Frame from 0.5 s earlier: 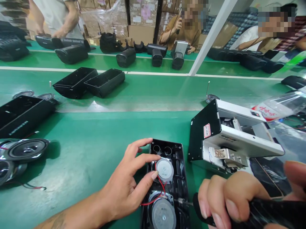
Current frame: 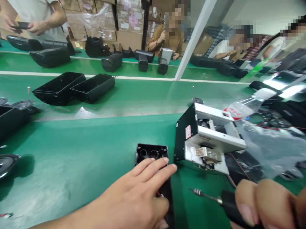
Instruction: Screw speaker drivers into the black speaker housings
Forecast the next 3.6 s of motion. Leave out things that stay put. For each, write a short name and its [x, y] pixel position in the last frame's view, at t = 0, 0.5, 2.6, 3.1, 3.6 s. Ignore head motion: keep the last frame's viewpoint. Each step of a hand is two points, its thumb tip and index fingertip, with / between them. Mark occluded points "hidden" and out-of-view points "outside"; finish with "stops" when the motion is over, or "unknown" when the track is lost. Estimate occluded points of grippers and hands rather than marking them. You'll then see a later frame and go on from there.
black electric screwdriver: hidden outside hidden [232, 223] outside
black speaker housing with two drivers: [155, 184] [157, 183] [151, 195] [151, 183] [147, 181]
left hand: [163, 215]/[160, 208] [170, 195]/[167, 203] [139, 169]/[147, 147] [140, 173]/[143, 147] [133, 163]/[138, 141]

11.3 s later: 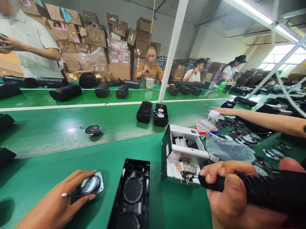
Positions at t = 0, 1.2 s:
black speaker housing: [131, 197] [138, 197]
small silver speaker driver: [90, 184] [137, 192]
left hand: [94, 189]/[98, 176] [134, 204]/[139, 185]

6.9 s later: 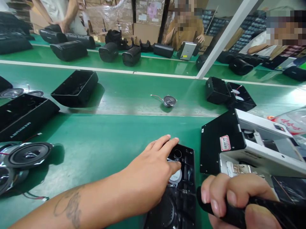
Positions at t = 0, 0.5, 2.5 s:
black speaker housing: [176, 190] [176, 191] [179, 158]
left hand: [157, 180]/[178, 167] [159, 180]/[178, 167] [255, 203]/[243, 209]

